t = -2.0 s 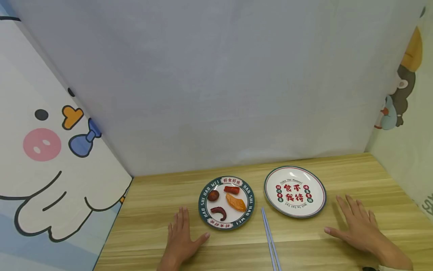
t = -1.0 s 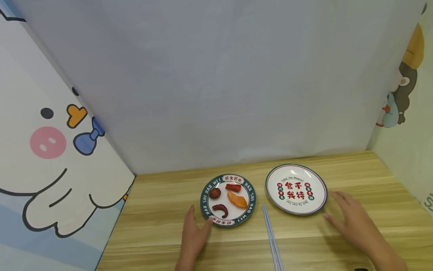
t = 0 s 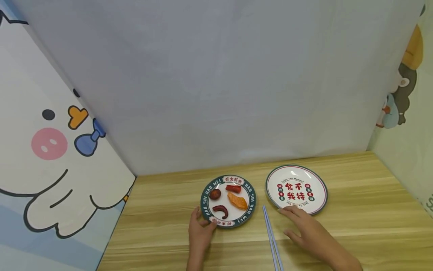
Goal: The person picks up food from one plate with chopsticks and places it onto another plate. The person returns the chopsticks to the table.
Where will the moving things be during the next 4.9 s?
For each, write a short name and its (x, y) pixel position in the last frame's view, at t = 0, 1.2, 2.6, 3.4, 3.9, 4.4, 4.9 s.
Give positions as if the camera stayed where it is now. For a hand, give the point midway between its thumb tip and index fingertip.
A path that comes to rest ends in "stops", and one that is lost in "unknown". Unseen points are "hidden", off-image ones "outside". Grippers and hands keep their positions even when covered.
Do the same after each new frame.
pair of blue chopsticks: (273, 241) (273, 242) (266, 249) (263, 250) (249, 241) (253, 205) (261, 203)
right hand: (275, 215) (260, 217) (266, 226) (266, 229) (268, 224) (267, 221) (264, 219)

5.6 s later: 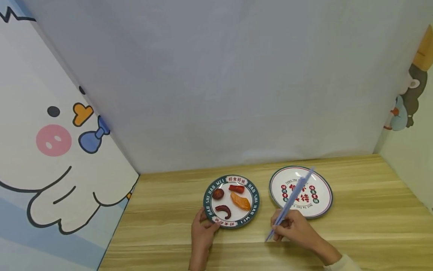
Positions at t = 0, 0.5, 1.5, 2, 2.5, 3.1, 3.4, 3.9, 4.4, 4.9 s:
pair of blue chopsticks: (290, 203) (302, 215) (295, 218) (294, 220) (288, 219) (277, 216) (272, 213) (266, 211) (262, 210) (259, 208)
right hand: (266, 221) (263, 218) (263, 208) (262, 209) (257, 209) (249, 204) (245, 202) (241, 200) (237, 200) (236, 198)

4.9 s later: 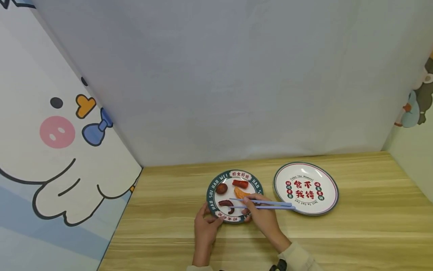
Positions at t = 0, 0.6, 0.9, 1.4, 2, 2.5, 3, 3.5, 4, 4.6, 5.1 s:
pair of blue chopsticks: (262, 205) (260, 204) (259, 204) (258, 203) (262, 203) (264, 203) (266, 203) (266, 204) (263, 203) (268, 203) (277, 201)
dark red curved octopus tentacle: (228, 204) (228, 204) (228, 204) (230, 202) (230, 203) (230, 203) (230, 202) (231, 204) (231, 204) (232, 203) (235, 198)
right hand: (239, 194) (237, 194) (236, 193) (237, 193) (239, 192) (242, 192) (244, 192) (245, 193) (242, 194) (246, 192) (253, 189)

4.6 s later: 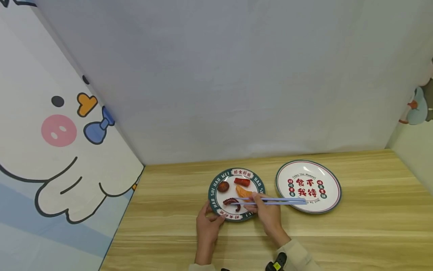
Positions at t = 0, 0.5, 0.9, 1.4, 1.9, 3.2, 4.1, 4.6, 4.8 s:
pair of blue chopsticks: (270, 201) (278, 199) (281, 199) (289, 198) (300, 197) (330, 197) (348, 195) (357, 193) (360, 193)
dark red curved octopus tentacle: (233, 201) (237, 196) (240, 195) (246, 192) (255, 189) (282, 180) (299, 174) (308, 172) (311, 172)
right hand: (248, 190) (254, 187) (258, 186) (264, 185) (275, 183) (303, 178) (320, 175) (328, 173) (331, 173)

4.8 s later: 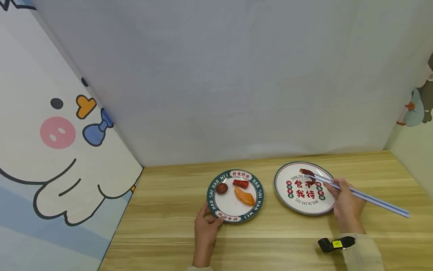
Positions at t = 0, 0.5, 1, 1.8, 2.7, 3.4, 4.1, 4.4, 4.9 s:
pair of blue chopsticks: (358, 194) (361, 193) (360, 192) (359, 191) (361, 192) (355, 193) (340, 197) (334, 199) (322, 202)
right hand: (329, 175) (332, 174) (332, 174) (330, 174) (332, 173) (324, 173) (307, 176) (303, 179) (292, 183)

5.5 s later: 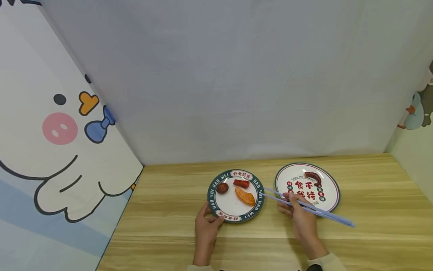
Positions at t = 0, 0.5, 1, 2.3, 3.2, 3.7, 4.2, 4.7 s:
pair of blue chopsticks: (307, 208) (301, 211) (294, 213) (282, 216) (280, 214) stops
right hand: (279, 189) (273, 193) (268, 196) (258, 196) (260, 196) stops

